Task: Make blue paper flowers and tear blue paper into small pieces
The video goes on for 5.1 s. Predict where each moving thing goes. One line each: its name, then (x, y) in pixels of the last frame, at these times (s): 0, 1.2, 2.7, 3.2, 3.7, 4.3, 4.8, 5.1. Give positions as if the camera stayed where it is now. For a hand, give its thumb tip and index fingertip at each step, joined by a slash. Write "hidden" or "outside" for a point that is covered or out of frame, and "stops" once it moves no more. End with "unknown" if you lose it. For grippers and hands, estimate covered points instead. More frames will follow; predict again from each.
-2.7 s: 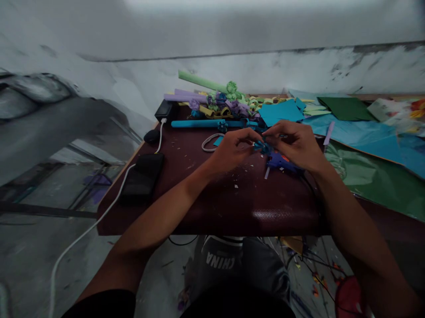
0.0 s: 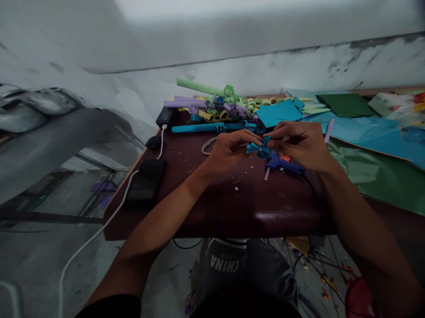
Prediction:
right hand: (263, 146)/(264, 142) (263, 146)/(267, 145) (266, 146)/(264, 145) (267, 150)/(263, 151) (269, 145)/(262, 145) (266, 146)/(262, 143) stops

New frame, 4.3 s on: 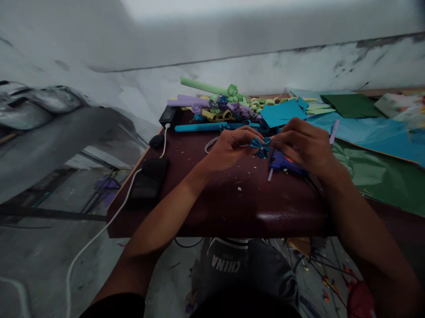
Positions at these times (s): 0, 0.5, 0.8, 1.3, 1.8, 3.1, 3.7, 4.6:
blue paper flower: (261, 148) (261, 148) (260, 150) (267, 152) (267, 150) (262, 155) stops
right hand: (271, 146)/(267, 143) (271, 147)/(267, 139) (266, 147)/(267, 141) (261, 146)/(269, 142) (263, 146)/(271, 146) (259, 156)/(269, 153) (259, 156)/(267, 154) (261, 156)/(269, 157)

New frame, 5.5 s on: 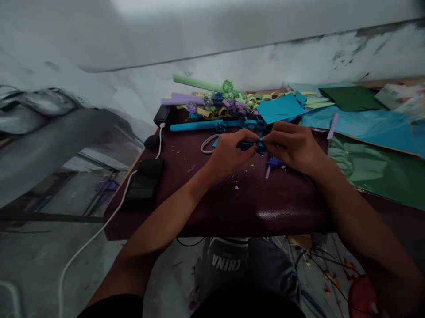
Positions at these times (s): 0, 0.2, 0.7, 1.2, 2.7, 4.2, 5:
left hand: (256, 147)/(258, 141) (255, 145)/(258, 141) (255, 144)/(258, 142) (256, 142)/(253, 143) (258, 142)/(258, 138) (264, 149)/(261, 139) (265, 154)/(261, 146)
right hand: (264, 145)/(265, 150) (266, 147)/(265, 151) (268, 146)/(265, 151) (267, 145)/(262, 147) (265, 143)/(260, 143) (266, 141)/(263, 140) (265, 148)/(266, 146)

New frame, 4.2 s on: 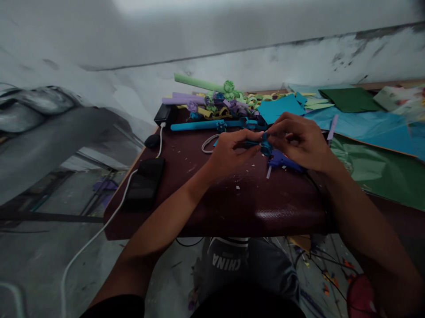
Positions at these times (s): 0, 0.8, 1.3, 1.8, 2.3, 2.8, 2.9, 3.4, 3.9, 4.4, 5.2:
blue paper flower: (265, 145) (263, 152) (262, 152) (262, 154) (262, 155) (261, 157) (261, 157) (259, 156) (259, 155) (259, 151) (260, 143)
left hand: (266, 149)/(263, 139) (267, 154)/(263, 146) (267, 154)/(262, 146) (267, 155)/(263, 148) (267, 157)/(264, 150) (263, 159)/(262, 148) (260, 158)/(262, 148) (261, 156)/(261, 151) (258, 153)/(258, 152) (262, 150)/(261, 148) (262, 144)/(260, 137)
right hand: (268, 141)/(265, 141) (266, 148)/(267, 146) (266, 151)/(270, 150) (263, 153)/(274, 154) (265, 152)/(275, 155) (262, 152)/(272, 156) (262, 152)/(270, 156) (264, 155)/(264, 155) (266, 154)/(265, 157) (268, 151)/(267, 156) (261, 152)/(256, 144)

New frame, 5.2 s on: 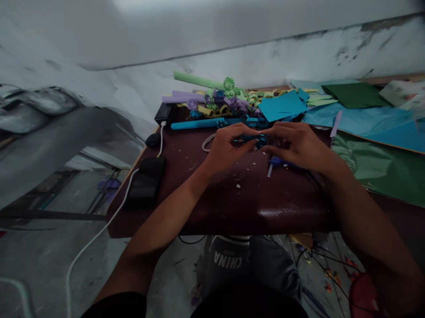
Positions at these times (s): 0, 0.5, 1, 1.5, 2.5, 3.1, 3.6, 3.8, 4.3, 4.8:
blue paper flower: (260, 141) (261, 141) (262, 141) (262, 144) (259, 132) (257, 132) (261, 133) (262, 133) (258, 134) (259, 138)
left hand: (263, 142)/(260, 135) (264, 144)/(262, 134) (267, 147)/(261, 138) (269, 152)/(263, 141) (265, 145)/(250, 135) (264, 143)/(255, 131) (267, 147)/(257, 135) (265, 143)/(254, 130) (264, 149)/(260, 124) (267, 151)/(265, 129)
right hand: (262, 150)/(257, 142) (265, 144)/(262, 141) (268, 141)/(266, 143) (268, 141)/(269, 145) (265, 137)/(266, 139) (262, 140)/(259, 135) (267, 141)/(261, 128) (265, 144)/(261, 130) (267, 143)/(262, 138) (269, 140)/(264, 143)

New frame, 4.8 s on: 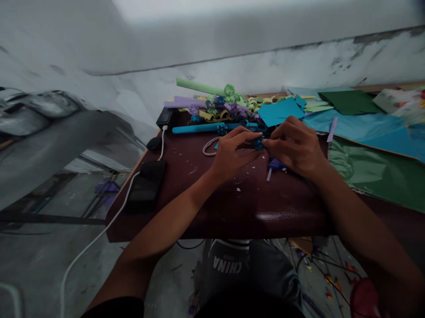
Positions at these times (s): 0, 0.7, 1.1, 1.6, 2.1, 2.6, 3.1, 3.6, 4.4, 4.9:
left hand: (266, 155)/(264, 134) (266, 154)/(259, 138) (265, 151)/(258, 135) (263, 150)/(259, 137) (263, 150)/(262, 138) (266, 148)/(257, 137) (262, 146)/(254, 140) (261, 147)/(254, 142) (255, 146)/(258, 144) (254, 146)/(257, 143)
right hand: (268, 145)/(263, 148) (267, 149)/(262, 143) (263, 150)/(261, 142) (265, 145)/(261, 138) (264, 143)/(259, 135) (262, 145)/(262, 131) (260, 144)/(258, 138) (262, 147)/(258, 143) stops

